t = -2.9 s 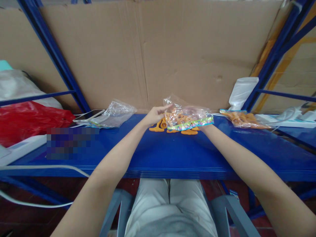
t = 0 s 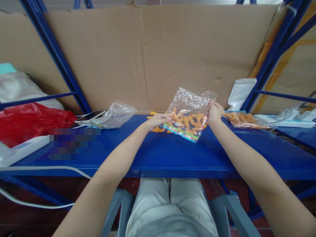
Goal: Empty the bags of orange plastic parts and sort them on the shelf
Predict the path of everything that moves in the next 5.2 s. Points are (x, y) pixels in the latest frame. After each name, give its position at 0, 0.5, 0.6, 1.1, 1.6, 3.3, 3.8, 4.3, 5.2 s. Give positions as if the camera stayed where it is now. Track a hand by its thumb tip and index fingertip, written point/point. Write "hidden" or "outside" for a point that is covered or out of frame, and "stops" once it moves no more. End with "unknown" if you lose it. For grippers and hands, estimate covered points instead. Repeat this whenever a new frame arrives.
clear plastic bag with colorful header: (190, 113) (189, 111) (188, 111) (190, 107) (174, 99) hidden hidden (117, 113) (116, 113)
left hand: (174, 120)/(170, 123) (168, 113)/(166, 113) (167, 113)/(165, 109) (175, 125)/(186, 113) (160, 112)/(175, 103) unknown
right hand: (210, 95)/(208, 103) (207, 101)/(208, 102) (207, 101)/(209, 102) (209, 103)/(212, 102) (203, 101)/(204, 100) (196, 106)/(197, 105) (196, 106)/(197, 105) (195, 105)/(197, 105) (231, 106)/(230, 102)

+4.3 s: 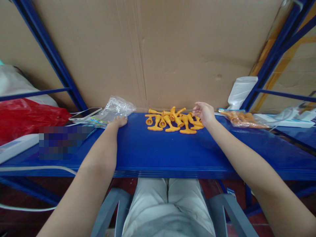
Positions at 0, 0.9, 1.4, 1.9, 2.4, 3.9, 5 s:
clear plastic bag with colorful header: (243, 119) (243, 119) (242, 119) (243, 119) (237, 114) (169, 116) (170, 115)
batch of orange plastic parts: (242, 119) (242, 119) (241, 117) (242, 116) (236, 114) (171, 114) (171, 114)
left hand: (128, 116)/(125, 115) (125, 117)/(123, 117) (124, 118)/(122, 118) (125, 116)/(124, 115) (128, 115)/(129, 112) (174, 126)/(176, 118) (171, 124)/(175, 116)
right hand: (195, 104)/(196, 103) (231, 105)/(230, 101) (228, 120)/(242, 117) (234, 119)/(236, 118) (230, 114)/(232, 114) (176, 121)/(174, 121) (179, 126)/(178, 120)

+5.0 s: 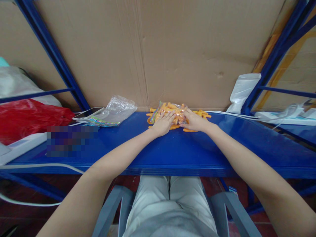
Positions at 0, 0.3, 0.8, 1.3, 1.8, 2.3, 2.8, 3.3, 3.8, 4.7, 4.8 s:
clear plastic bag with colorful header: (171, 114) (171, 114) (171, 113) (170, 114) (173, 113) (173, 113) (176, 114) (176, 114) (178, 114) (174, 116) (174, 116)
right hand: (180, 124)/(179, 118) (181, 122)/(179, 120) (182, 122)/(178, 119) (183, 120)/(183, 122) (194, 113)/(192, 114) (189, 115)/(189, 116) (195, 114)/(198, 113) (195, 111)/(196, 112) (195, 115)/(195, 113) (187, 110)/(187, 109) (187, 111)/(188, 109)

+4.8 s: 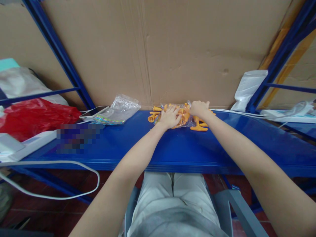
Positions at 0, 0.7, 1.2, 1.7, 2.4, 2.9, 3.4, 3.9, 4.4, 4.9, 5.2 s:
clear plastic bag with colorful header: (178, 114) (178, 115) (179, 115) (180, 115) (174, 116) (176, 111) (180, 105) (185, 105) (183, 109) (189, 105) (191, 103)
batch of orange plastic parts: (180, 115) (180, 115) (180, 115) (180, 115) (173, 115) (176, 112) (182, 107) (185, 107) (181, 111) (188, 107) (187, 106)
left hand: (179, 115)/(179, 108) (180, 114)/(180, 109) (180, 115)/(181, 109) (181, 116)/(180, 110) (162, 109)/(160, 112) (164, 108)/(163, 110) (173, 97)/(169, 103) (180, 99)/(178, 99) (174, 110)/(177, 104) (175, 104)/(179, 101) (175, 101)/(181, 95)

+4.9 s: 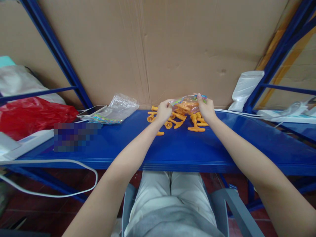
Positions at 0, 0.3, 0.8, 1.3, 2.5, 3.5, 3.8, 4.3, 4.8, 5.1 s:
clear plastic bag with colorful header: (187, 105) (189, 103) (186, 104) (183, 102) (178, 81) (176, 89) (174, 103) (174, 109) (176, 109) (179, 107)
batch of orange plastic parts: (186, 107) (185, 106) (183, 107) (181, 106) (176, 108) hidden hidden hidden hidden hidden
left hand: (173, 104)/(177, 101) (173, 101)/(179, 95) (176, 101)/(175, 91) (173, 96)/(172, 101) (165, 72)/(166, 80) (150, 78)/(157, 84) (162, 104)/(158, 103) (162, 105)/(163, 107) (160, 102)/(165, 105) (167, 104)/(168, 106)
right hand: (195, 91)/(190, 95) (200, 89)/(192, 91) (190, 97)/(191, 99) (187, 97)/(191, 98) (180, 83)/(185, 85) (194, 90)/(192, 88) (190, 105)/(188, 107) (187, 104)/(192, 102) (187, 101)/(193, 101) (190, 100)/(197, 100)

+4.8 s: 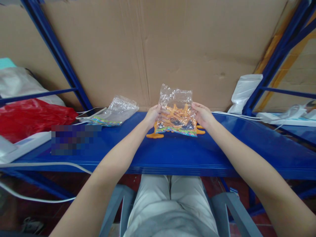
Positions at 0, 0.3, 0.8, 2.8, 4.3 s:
clear plastic bag with colorful header: (176, 111) (179, 109) (184, 104) (189, 108) (179, 120)
left hand: (160, 104)/(165, 107) (167, 107)/(168, 109) (172, 114)/(170, 115) (173, 115)/(168, 118) (164, 105)/(166, 110)
right hand: (187, 103)/(192, 104) (190, 102)/(197, 103) (198, 101)/(205, 99) (203, 96)/(209, 100) (192, 103)/(200, 106)

